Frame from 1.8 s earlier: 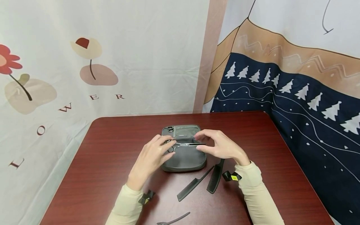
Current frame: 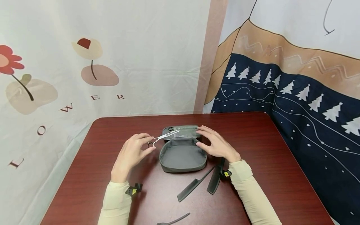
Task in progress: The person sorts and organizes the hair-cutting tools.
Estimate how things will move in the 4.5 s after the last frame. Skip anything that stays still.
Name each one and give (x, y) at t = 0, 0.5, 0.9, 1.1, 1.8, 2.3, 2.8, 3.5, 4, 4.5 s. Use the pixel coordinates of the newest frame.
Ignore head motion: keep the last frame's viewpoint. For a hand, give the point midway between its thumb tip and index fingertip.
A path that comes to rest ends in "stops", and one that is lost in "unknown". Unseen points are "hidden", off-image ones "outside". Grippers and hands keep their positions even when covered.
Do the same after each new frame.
silver hair scissors: (162, 137) (160, 136) (159, 136) (158, 136) (156, 136) (156, 137) (158, 137) (160, 134) (165, 133) (169, 133)
left hand: (149, 143) (148, 143) (146, 141) (145, 141) (144, 141) (145, 142) (148, 141) (149, 136) (156, 135) (160, 134)

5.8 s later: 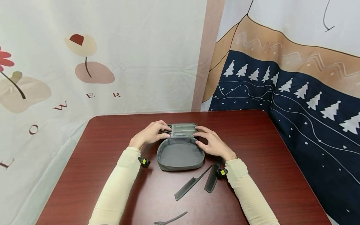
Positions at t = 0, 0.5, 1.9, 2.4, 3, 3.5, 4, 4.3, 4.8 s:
left hand: (166, 133) (167, 133) (162, 147) (164, 152) stops

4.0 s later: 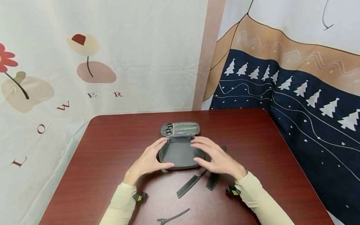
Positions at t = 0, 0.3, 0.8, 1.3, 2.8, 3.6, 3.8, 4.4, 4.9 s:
long black hair clip: (173, 217) (173, 217) (173, 217) (173, 217) (172, 212) (177, 187) (180, 174) (187, 145) (185, 138)
right hand: (188, 153) (181, 173) (178, 191) (175, 205) (179, 208) (182, 186) (186, 173) (193, 146) (192, 140)

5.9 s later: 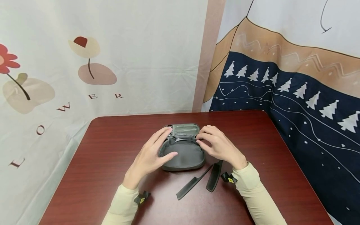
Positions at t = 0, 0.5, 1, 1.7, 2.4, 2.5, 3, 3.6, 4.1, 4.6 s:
long black hair clip: (186, 139) (185, 143) (183, 144) (183, 145) (180, 143) (180, 142) (180, 146) (180, 150) stops
left hand: (169, 142) (174, 146) (174, 146) (172, 148) (169, 146) (169, 146) (168, 152) (167, 154) stops
right hand: (192, 142) (191, 143) (190, 145) (190, 145) (187, 141) (186, 141) (185, 144) (184, 146) (186, 150) (187, 151)

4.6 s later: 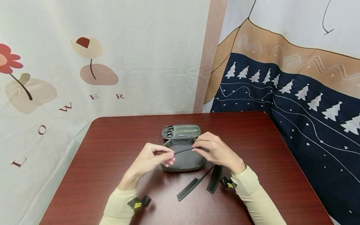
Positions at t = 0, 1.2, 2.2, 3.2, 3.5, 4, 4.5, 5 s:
long black hair clip: (181, 151) (181, 150) (183, 147) (183, 147) (183, 147) (183, 147) (182, 145) (180, 143)
left hand: (169, 156) (171, 149) (171, 148) (170, 152) (169, 152) (168, 151) (167, 150) (165, 148)
right hand: (188, 151) (189, 150) (191, 148) (191, 148) (191, 148) (190, 148) (191, 137) (195, 134)

